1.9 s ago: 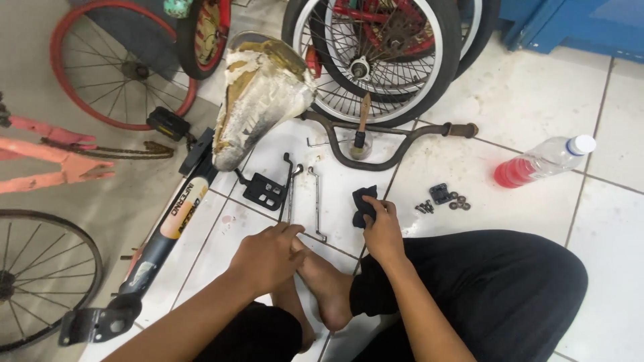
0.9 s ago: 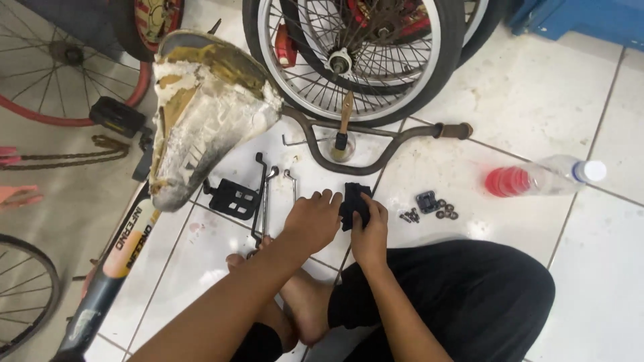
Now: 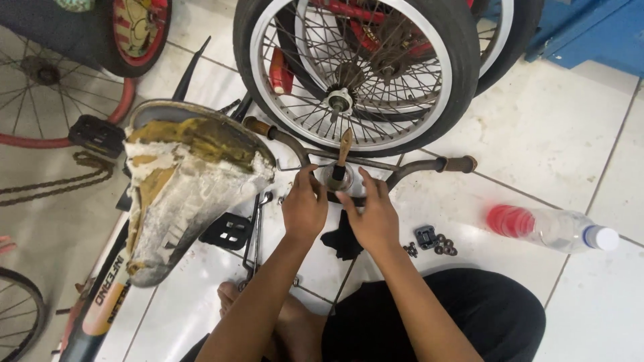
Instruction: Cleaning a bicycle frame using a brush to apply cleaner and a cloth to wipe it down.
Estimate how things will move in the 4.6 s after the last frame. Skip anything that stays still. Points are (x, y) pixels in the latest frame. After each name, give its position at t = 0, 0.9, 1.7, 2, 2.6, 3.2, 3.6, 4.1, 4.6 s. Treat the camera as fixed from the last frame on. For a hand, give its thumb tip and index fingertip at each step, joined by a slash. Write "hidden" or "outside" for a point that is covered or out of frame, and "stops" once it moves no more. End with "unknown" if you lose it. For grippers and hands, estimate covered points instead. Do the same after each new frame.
clear plastic cup with brush: (337, 178) (336, 189) (423, 192) (432, 195) (423, 204) (470, 208) stops
loose bicycle wheel with black tire and silver rim: (352, 76) (352, 76) (352, 76) (352, 76) (352, 76) (352, 76) (352, 76) (342, 84) (344, 88)
left hand: (320, 189)/(315, 170) (347, 198)/(338, 167) (432, 201)/(441, 165) (442, 206)/(452, 166) (423, 223)/(436, 177) (337, 166)/(334, 145) (319, 70)/(301, 68) (342, 77)/(311, 70) (352, 80)/(318, 64)
right hand: (340, 192)/(361, 170) (346, 173)/(352, 166) (454, 193)/(460, 193) (464, 194)/(468, 195) (440, 220)/(457, 225) (369, 166)/(379, 148) (342, 117)/(363, 88) (340, 116)/(360, 96) (344, 120)/(363, 101)

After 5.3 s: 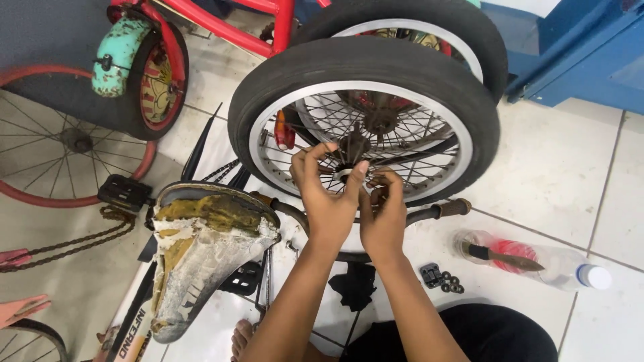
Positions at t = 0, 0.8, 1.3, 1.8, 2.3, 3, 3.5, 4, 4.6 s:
loose bicycle wheel with black tire and silver rim: (357, 144) (443, 254) outside outside outside outside outside outside outside
left hand: (368, 162)/(337, 147) (403, 264)/(412, 241) outside outside outside outside/(344, 360) outside outside outside
right hand: (362, 187)/(375, 174) (421, 259)/(440, 255) outside outside (348, 350)/(354, 342) outside/(382, 343) outside outside outside

